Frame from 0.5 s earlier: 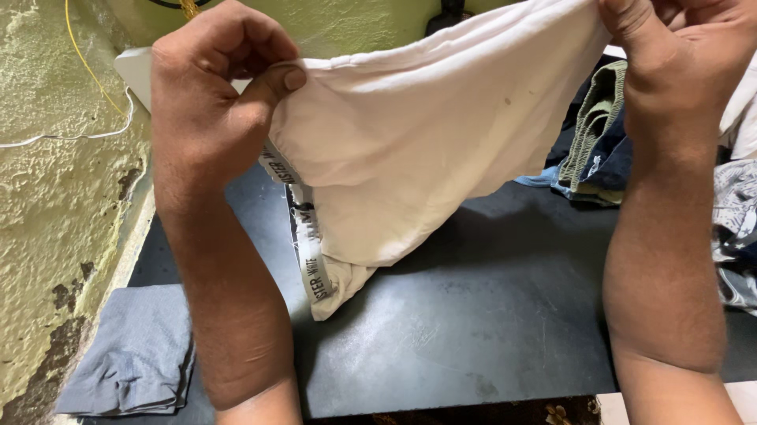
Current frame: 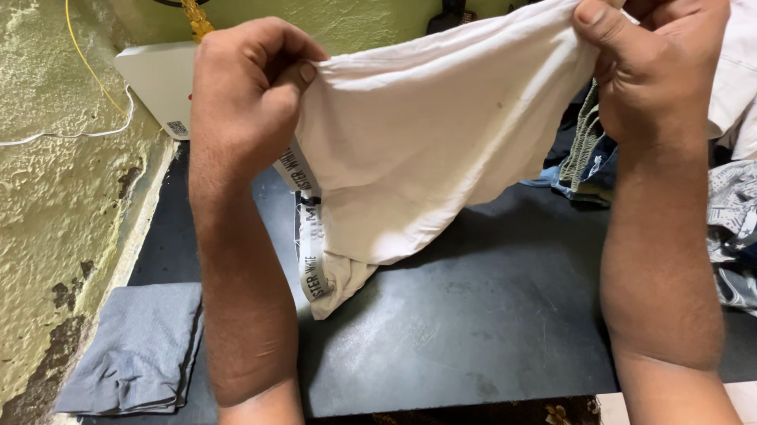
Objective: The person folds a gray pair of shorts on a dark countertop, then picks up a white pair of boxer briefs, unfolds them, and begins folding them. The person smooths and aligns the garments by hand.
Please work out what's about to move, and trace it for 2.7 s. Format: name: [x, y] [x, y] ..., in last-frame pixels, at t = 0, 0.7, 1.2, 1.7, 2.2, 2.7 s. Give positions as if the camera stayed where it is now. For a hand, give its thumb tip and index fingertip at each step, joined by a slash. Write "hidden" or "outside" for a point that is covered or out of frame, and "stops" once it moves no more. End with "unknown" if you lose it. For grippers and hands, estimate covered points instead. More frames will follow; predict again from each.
white boxer briefs: [414, 148] [417, 147] [416, 142] [415, 144] [441, 138] [468, 137]
left hand: [301, 72]/[317, 58] [346, 67]/[337, 50] [331, 44]/[317, 44] [333, 56]/[330, 49] [373, 53]/[362, 62] [418, 95]/[380, 85]
right hand: [585, 7]/[593, 1] [591, 37]/[593, 16] [559, 48]/[567, 13] [573, 13]/[572, 2] [643, 0]/[624, 8] outside

